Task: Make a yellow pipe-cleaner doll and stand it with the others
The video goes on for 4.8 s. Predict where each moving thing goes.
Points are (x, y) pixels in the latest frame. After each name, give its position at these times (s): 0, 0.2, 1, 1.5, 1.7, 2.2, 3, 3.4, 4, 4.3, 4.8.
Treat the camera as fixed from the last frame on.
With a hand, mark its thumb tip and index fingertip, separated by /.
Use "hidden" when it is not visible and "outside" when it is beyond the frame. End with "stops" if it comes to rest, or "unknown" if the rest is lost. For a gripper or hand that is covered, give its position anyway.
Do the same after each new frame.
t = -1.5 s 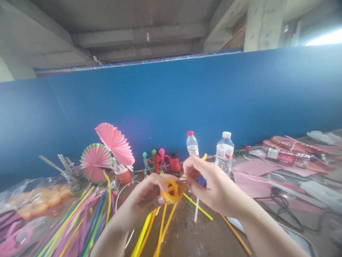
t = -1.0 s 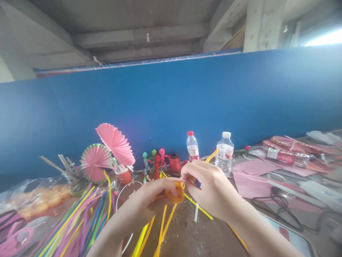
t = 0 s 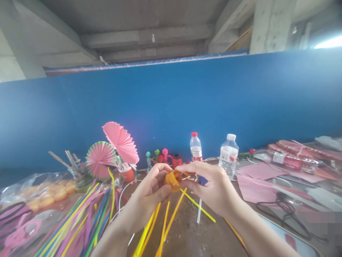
yellow pipe-cleaner doll: (173, 180) (171, 180) (169, 181) (168, 181) (166, 180) (168, 180) (168, 182) (167, 183) (167, 185) stops
left hand: (173, 183)/(172, 174) (180, 186)/(172, 175) (174, 186)/(172, 161) (175, 186)/(175, 175) (172, 184)/(172, 172) (173, 184)/(171, 167) (176, 186)/(178, 174) (171, 186)/(173, 178) (166, 185)/(172, 183) (164, 182)/(171, 184) (161, 184)/(169, 185)
right hand: (184, 181)/(177, 170) (183, 181)/(177, 174) (186, 181)/(174, 185) (186, 188)/(173, 184) (186, 185)/(174, 178) (187, 181)/(175, 182) (183, 183)/(173, 184) (184, 184)/(177, 187) (183, 189)/(178, 195) (184, 191)/(176, 196) (183, 192)/(188, 208)

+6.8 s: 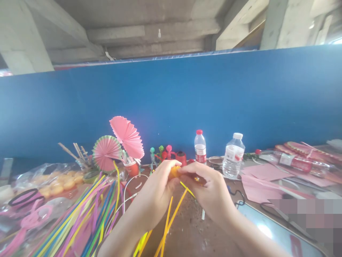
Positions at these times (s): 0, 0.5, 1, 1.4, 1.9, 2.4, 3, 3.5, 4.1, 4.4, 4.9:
yellow pipe-cleaner doll: (174, 172) (175, 174) (174, 174) (177, 175) (177, 175) (174, 174) (171, 173) (173, 173) (177, 177) (177, 180) (173, 178)
left hand: (179, 177)/(184, 165) (182, 181)/(182, 163) (180, 181)/(178, 169) (182, 178)/(181, 168) (184, 178)/(182, 170) (176, 173)/(180, 173) (171, 174)/(171, 167) (173, 173)/(177, 169) (178, 181)/(182, 172) (179, 184)/(183, 180) (174, 180)/(176, 176)
right hand: (184, 175)/(178, 174) (189, 174)/(181, 178) (189, 176)/(183, 175) (191, 176)/(187, 178) (189, 175)/(188, 174) (185, 178)/(180, 184) (183, 182)/(181, 182) (191, 176)/(184, 176) (190, 175)/(185, 180) (188, 176)/(184, 185) (186, 178)/(175, 178)

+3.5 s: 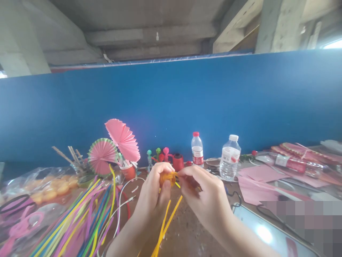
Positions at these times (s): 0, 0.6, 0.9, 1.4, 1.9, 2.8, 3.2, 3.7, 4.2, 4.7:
yellow pipe-cleaner doll: (167, 178) (172, 182) (172, 185) (167, 182) (169, 181) (165, 184) (169, 189) (171, 188) (172, 186) (171, 184)
left hand: (167, 178)/(172, 174) (173, 186)/(177, 176) (174, 189)/(178, 184) (169, 185)/(171, 180) (170, 190)/(173, 184) (159, 172)/(166, 179) (164, 178)/(170, 187) (168, 182)/(173, 188) (170, 179)/(178, 186) (173, 187)/(179, 183)
right hand: (185, 181)/(179, 180) (185, 179)/(179, 185) (182, 181)/(178, 189) (181, 183)/(169, 183) (179, 183)/(170, 188) (176, 185)/(172, 188) (179, 186)/(176, 189) (183, 187)/(178, 194) (182, 184)/(178, 189) (184, 183)/(180, 186)

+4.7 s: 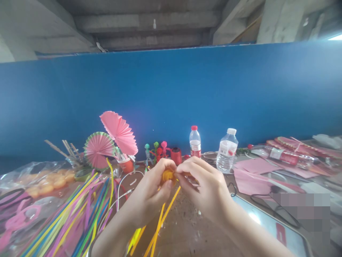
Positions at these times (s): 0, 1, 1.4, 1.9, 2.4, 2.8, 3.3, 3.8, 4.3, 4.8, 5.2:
yellow pipe-cleaner doll: (168, 176) (166, 171) (167, 170) (168, 170) (166, 171) (166, 172) (165, 173) (168, 170) (168, 167) (169, 170) (168, 171)
left hand: (171, 179)/(177, 175) (167, 163)/(172, 164) (170, 170)/(168, 161) (170, 168)/(166, 165) (163, 161)/(165, 166) (166, 169)/(169, 169) (167, 177)/(172, 169) (172, 179)/(169, 164) (169, 175)/(172, 161) (172, 178)/(172, 162) (170, 179)/(172, 164)
right hand: (182, 175)/(178, 178) (185, 165)/(182, 161) (188, 162)/(179, 160) (182, 165)/(173, 161) (178, 170)/(171, 171) (177, 172)/(173, 173) (177, 174)/(170, 172) (180, 170)/(173, 161) (178, 169)/(174, 161) (177, 171)/(175, 162) (177, 174)/(174, 165)

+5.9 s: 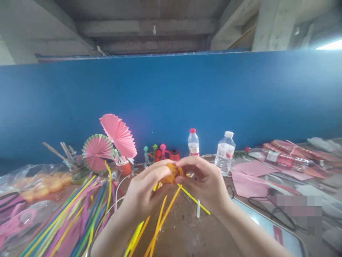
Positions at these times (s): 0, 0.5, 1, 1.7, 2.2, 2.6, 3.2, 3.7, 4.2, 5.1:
yellow pipe-cleaner doll: (171, 173) (168, 174) (163, 169) (159, 169) (158, 168) (156, 168) (156, 168) (160, 169) (169, 172) (169, 173)
blue hot glue gun: (196, 176) (196, 176) (196, 176) (196, 176) (200, 176) (204, 165) (209, 142) (215, 152) (205, 161) (202, 162)
left hand: (170, 183)/(173, 174) (169, 184)/(167, 175) (164, 176)/(161, 167) (161, 177)/(160, 166) (158, 177)/(158, 165) (156, 177)/(156, 166) (157, 176)/(156, 164) (162, 172)/(159, 166) (170, 180)/(168, 171) (170, 180)/(169, 171)
right hand: (177, 179)/(176, 167) (180, 178)/(178, 172) (178, 182)/(173, 181) (193, 162)/(188, 156) (213, 179)/(207, 175) (210, 173)/(208, 170) (211, 149)/(213, 152) (211, 162)/(208, 162) (205, 170)/(202, 168) (201, 169)/(204, 171)

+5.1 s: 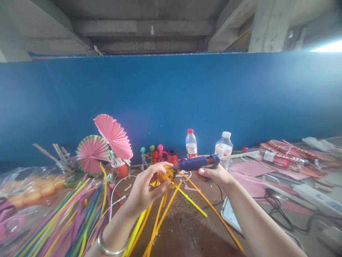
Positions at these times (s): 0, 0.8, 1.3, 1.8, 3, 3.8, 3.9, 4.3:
yellow pipe-cleaner doll: (165, 175) (164, 174) (162, 173) (162, 171) (160, 170) (161, 171) (160, 170) (157, 170)
blue hot glue gun: (199, 163) (199, 164) (199, 165) (197, 166) (198, 163) (217, 159) (216, 159) (211, 161)
left hand: (166, 183)/(165, 174) (164, 181)/(163, 174) (163, 179)/(161, 171) (162, 177)/(160, 169) (162, 175)/(159, 167) (163, 173)/(162, 167) (162, 172)/(161, 166) (159, 172)/(159, 167)
right hand: (198, 171)/(202, 173) (198, 171)/(202, 175) (197, 172)/(200, 174) (196, 175)/(196, 173) (198, 170)/(194, 169) (207, 156)/(209, 164) (207, 159)/(209, 164) (213, 170)/(208, 161)

